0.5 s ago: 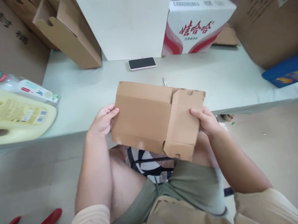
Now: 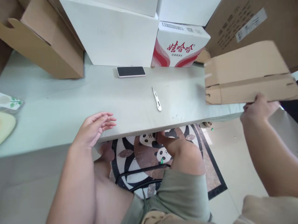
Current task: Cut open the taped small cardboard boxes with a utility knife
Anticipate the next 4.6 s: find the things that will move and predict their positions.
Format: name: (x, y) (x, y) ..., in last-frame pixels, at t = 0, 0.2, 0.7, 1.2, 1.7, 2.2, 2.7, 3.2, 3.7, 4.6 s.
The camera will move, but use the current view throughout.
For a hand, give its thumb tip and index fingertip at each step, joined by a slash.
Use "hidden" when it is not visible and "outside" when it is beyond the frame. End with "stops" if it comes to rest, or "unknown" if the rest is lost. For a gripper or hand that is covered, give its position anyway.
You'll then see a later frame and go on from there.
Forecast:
small brown cardboard box: (249, 73) (228, 45) (202, 60) (202, 60) hidden hidden hidden hidden hidden hidden
white utility knife: (157, 100) (157, 100) (157, 100) (123, 88) outside (107, 79) (167, 114) (181, 114) (171, 117) (180, 121)
small brown cardboard box: (49, 42) (49, 42) (49, 42) (49, 42) (50, 50) (99, 79) (138, 108) (136, 115) (120, 86) (138, 96)
left hand: (110, 115)/(111, 116) (112, 111)/(113, 113) (104, 112)/(108, 114) (80, 115)/(89, 116) (78, 111)/(87, 112) (20, 117)/(30, 117) (85, 117)/(105, 107) (105, 111)/(106, 101) (92, 104)/(94, 102) (133, 121)/(142, 110)
right hand: (260, 85)/(255, 95) (238, 48)/(232, 64) (160, 102)/(162, 97) (135, 95)/(135, 94) (30, 44)/(23, 24) (112, 76)/(113, 78) (160, 108)/(157, 102) (166, 114)/(159, 111) (155, 120)/(149, 106) (169, 119)/(162, 119)

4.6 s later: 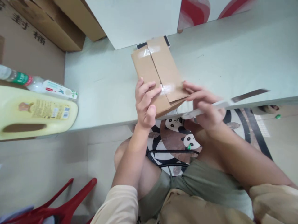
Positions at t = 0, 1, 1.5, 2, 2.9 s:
white utility knife: (223, 104) (200, 109) (189, 112) (241, 114) hidden
small brown cardboard box: (158, 75) (160, 74) (160, 75) (163, 74) (150, 80)
left hand: (152, 105)/(162, 90) (158, 109)/(165, 91) (160, 109)/(167, 91) (162, 107)/(166, 91) (134, 108)/(133, 96)

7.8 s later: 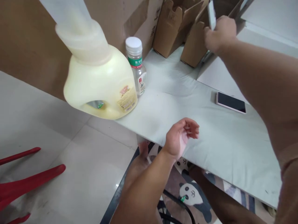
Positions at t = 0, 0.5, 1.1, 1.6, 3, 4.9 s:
white utility knife: (212, 14) outside outside outside outside outside
small brown cardboard box: (200, 39) outside hidden hidden outside outside
left hand: (185, 122)/(196, 129) (231, 159)/(218, 131) (228, 139)/(237, 147) (258, 158)/(239, 147) (254, 201)/(267, 164) (266, 188)/(260, 178)
right hand: (206, 30)/(208, 37) outside outside/(286, 173) outside outside outside

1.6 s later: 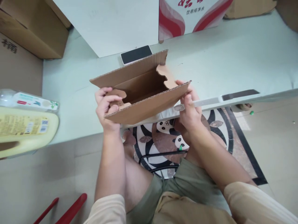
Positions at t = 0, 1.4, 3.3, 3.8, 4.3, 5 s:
white utility knife: (217, 100) (216, 89) (250, 111) (212, 103) (234, 123) (237, 168)
small brown cardboard box: (140, 90) (181, 103) (181, 112) (191, 124) (194, 130) (215, 144)
left hand: (119, 103)/(119, 102) (148, 131)/(135, 100) (166, 112)/(160, 108) (171, 122)/(162, 105) (175, 121)/(164, 103) (177, 124)/(167, 114)
right hand: (188, 96)/(177, 87) (185, 83)/(174, 73) (207, 99)/(193, 98) (198, 99)/(198, 87) (217, 111)/(191, 101) (208, 157)/(200, 154)

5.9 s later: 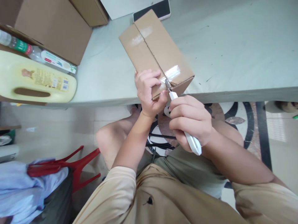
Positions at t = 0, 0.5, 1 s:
white utility knife: (183, 116) (183, 110) (234, 123)
right hand: (172, 129)/(174, 133) (170, 113)/(170, 121) (246, 139)/(211, 132)

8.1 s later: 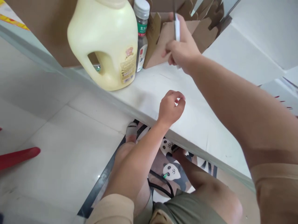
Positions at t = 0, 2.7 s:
white utility knife: (177, 30) (253, 160)
small brown cardboard box: (161, 42) (218, 107)
left hand: (180, 100)/(185, 102) (190, 97)/(184, 95)
right hand: (172, 52)/(170, 23) (241, 153)/(231, 132)

